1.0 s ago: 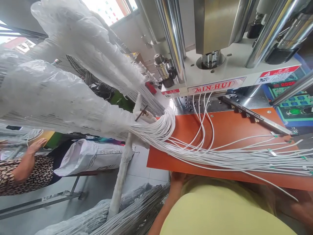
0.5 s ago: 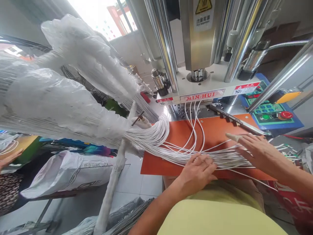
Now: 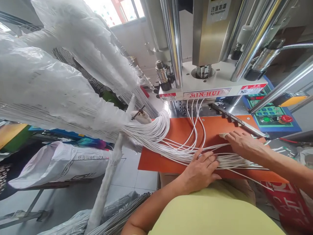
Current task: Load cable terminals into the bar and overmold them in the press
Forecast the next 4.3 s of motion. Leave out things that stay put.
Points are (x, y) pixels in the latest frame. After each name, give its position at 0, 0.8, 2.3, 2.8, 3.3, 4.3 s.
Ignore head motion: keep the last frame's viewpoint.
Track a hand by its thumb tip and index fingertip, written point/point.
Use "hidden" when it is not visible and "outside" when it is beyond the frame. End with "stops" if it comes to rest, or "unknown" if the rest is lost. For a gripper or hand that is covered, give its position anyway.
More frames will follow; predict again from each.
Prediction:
small bunch of white cables with green terminals: (218, 147) (221, 143) (242, 155) (264, 141) (283, 144) (237, 135)
left hand: (221, 177)/(220, 163) (209, 144)/(209, 142) (240, 168)/(230, 146) (244, 143)/(239, 148) (267, 141)/(254, 146) (234, 129)/(223, 129)
right hand: (233, 140)/(222, 137) (232, 140)/(221, 135) (232, 148)/(234, 152) unknown

